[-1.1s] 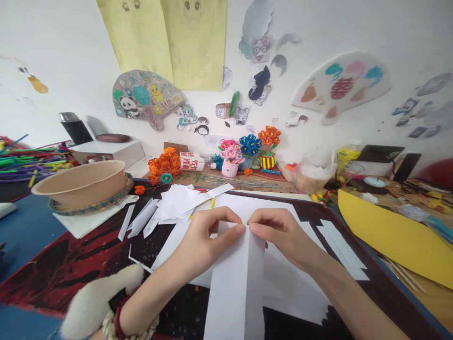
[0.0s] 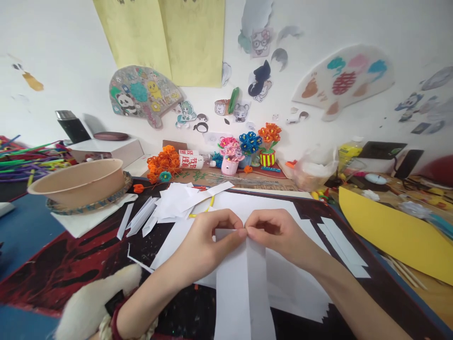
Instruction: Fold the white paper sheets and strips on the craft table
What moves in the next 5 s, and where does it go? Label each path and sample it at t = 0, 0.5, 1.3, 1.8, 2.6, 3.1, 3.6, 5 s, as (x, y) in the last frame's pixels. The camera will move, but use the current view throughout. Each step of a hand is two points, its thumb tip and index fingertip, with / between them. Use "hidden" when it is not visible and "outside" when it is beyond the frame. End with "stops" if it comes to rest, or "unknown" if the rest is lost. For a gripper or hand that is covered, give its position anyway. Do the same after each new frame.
wide white paper strip: (234, 286) (240, 285) (232, 280) (249, 291) (261, 290) (262, 286) (257, 281) (254, 280)
narrow white paper strip: (259, 287) (267, 285) (257, 281) (276, 291) (288, 296) (290, 293) (282, 286) (278, 284)
left hand: (251, 230)/(245, 241) (247, 220)/(242, 232) (245, 222)/(238, 227) (233, 223)/(226, 237) (225, 225)/(220, 240) (225, 226)/(220, 241) (229, 230)/(217, 243) (230, 235)/(215, 249)
right hand: (245, 230)/(248, 241) (248, 220)/(249, 230) (249, 223)/(250, 229) (245, 218)/(260, 230) (239, 218)/(241, 205) (239, 219)/(240, 205) (240, 217)/(241, 204) (244, 220)/(244, 209)

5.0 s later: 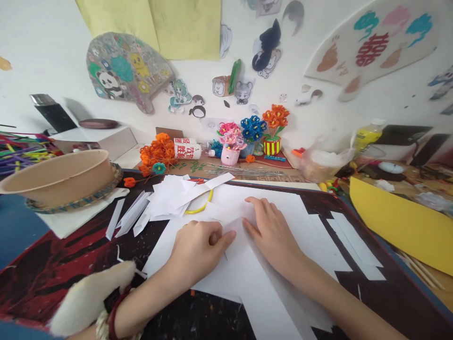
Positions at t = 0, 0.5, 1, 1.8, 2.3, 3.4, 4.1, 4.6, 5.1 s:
wide white paper strip: (256, 285) (255, 284) (255, 284) (257, 284) (254, 280) (224, 268) (225, 251) (227, 249) (227, 258)
narrow white paper strip: (283, 291) (285, 292) (286, 291) (289, 291) (287, 289) (258, 269) (253, 254) (255, 251) (258, 260)
left hand: (230, 235)/(213, 252) (225, 234)/(212, 249) (225, 234)/(213, 250) (232, 236)/(215, 253) (232, 240)/(216, 252) (235, 226)/(236, 222) (243, 238)/(237, 245) (246, 243)/(238, 245) (246, 247)/(243, 252)
right hand: (246, 217)/(245, 204) (245, 220)/(246, 215) (245, 220)/(246, 212) (246, 219)/(247, 208) (248, 224)/(246, 214) (240, 253)/(226, 238) (241, 243)/(232, 237) (242, 243)/(235, 240) (241, 254)/(243, 251)

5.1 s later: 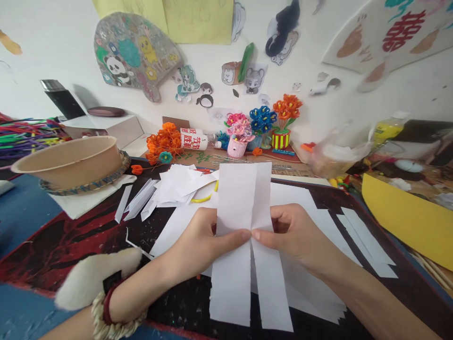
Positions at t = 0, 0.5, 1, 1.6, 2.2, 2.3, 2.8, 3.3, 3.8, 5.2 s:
wide white paper strip: (234, 244) (231, 250) (234, 242) (235, 242) (233, 236) (234, 231) (240, 217) (244, 219) (246, 226) (248, 237)
narrow white paper strip: (265, 247) (270, 254) (264, 246) (264, 247) (264, 243) (263, 239) (270, 224) (272, 226) (275, 226) (278, 237)
left hand: (254, 234)/(249, 239) (254, 237)/(254, 240) (255, 232)/(255, 227) (254, 228)/(254, 228) (253, 211)/(251, 216) (254, 206)/(253, 208) (264, 190)/(259, 201) (267, 196)/(262, 198) (268, 199)/(263, 205) (268, 209)/(265, 209)
right hand: (249, 240)/(250, 238) (253, 238)/(246, 238) (252, 237)/(236, 228) (250, 230)/(239, 228) (250, 215)/(241, 217) (251, 211)/(239, 211) (258, 197)/(259, 208) (263, 199)/(252, 200) (263, 203)/(259, 208) (265, 208)/(256, 210)

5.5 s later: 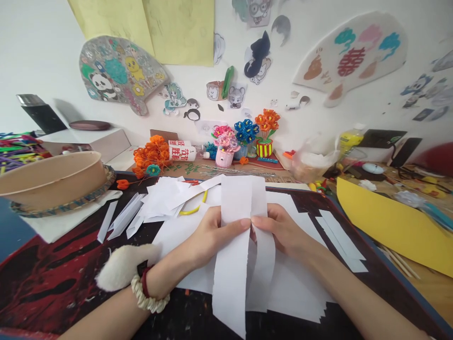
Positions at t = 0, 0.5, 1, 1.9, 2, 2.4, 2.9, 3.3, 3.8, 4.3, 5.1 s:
wide white paper strip: (233, 250) (233, 249) (235, 257) (237, 260) (237, 260) (235, 261) (232, 266) (231, 265) (242, 259) (236, 234) (248, 252)
narrow white paper strip: (264, 246) (261, 249) (264, 251) (265, 254) (266, 254) (264, 257) (263, 259) (269, 259) (270, 252) (262, 213) (248, 195)
left hand: (252, 222)/(252, 228) (250, 217)/(250, 215) (251, 223)/(253, 221) (253, 224)/(248, 225) (252, 224)/(248, 225) (250, 223)/(242, 222) (251, 229)/(249, 224) (249, 231)/(247, 226) (245, 214)/(245, 216) (237, 210)/(235, 201) (243, 211)/(236, 222)
right hand: (251, 220)/(251, 230) (249, 219)/(238, 217) (249, 224)/(241, 227) (249, 221)/(247, 226) (249, 222)/(246, 227) (246, 226)/(246, 232) (245, 228)/(248, 236) (248, 232)/(248, 237) (254, 208)/(254, 219) (256, 201)/(251, 197) (247, 216)/(250, 228)

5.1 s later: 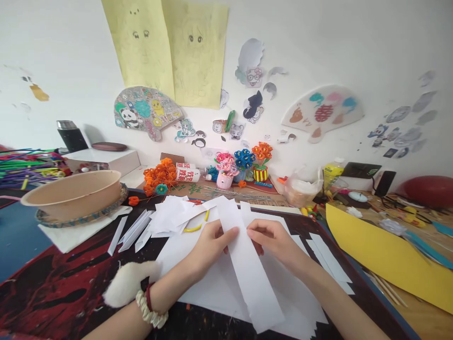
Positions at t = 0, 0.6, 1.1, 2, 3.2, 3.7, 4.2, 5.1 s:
wide white paper strip: (246, 264) (234, 229) (228, 230) (238, 229) (235, 231) (232, 222) (235, 222) (237, 224)
left hand: (243, 228)/(237, 238) (226, 215)/(224, 230) (213, 220)/(225, 205) (215, 232)/(234, 211) (233, 225)/(231, 199) (230, 215)/(225, 210) (231, 216)/(226, 213) (225, 213)/(219, 218)
right hand: (246, 232)/(248, 244) (245, 236)/(248, 243) (246, 232)/(233, 235) (245, 227)/(237, 242) (243, 236)/(243, 248) (246, 227)/(244, 227) (250, 228)/(255, 237) (251, 229)/(258, 237)

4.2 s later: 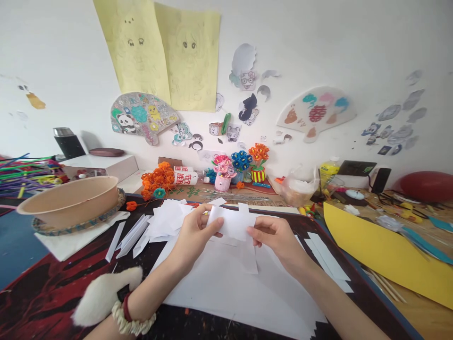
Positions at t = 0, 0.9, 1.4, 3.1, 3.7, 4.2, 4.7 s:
wide white paper strip: (232, 224) (234, 225) (233, 229) (228, 238) (170, 196) (168, 194) (160, 189)
left hand: (228, 218)/(223, 216) (222, 215)/(216, 221) (219, 215)/(213, 229) (216, 238)/(212, 245) (158, 195)/(164, 198) (156, 193)/(161, 197) (154, 194)/(158, 197)
right hand: (247, 229)/(252, 238) (248, 230)/(255, 238) (247, 238)/(257, 243) (240, 230)/(248, 236) (183, 214)/(189, 207) (182, 215)/(186, 211) (182, 203)/(178, 198)

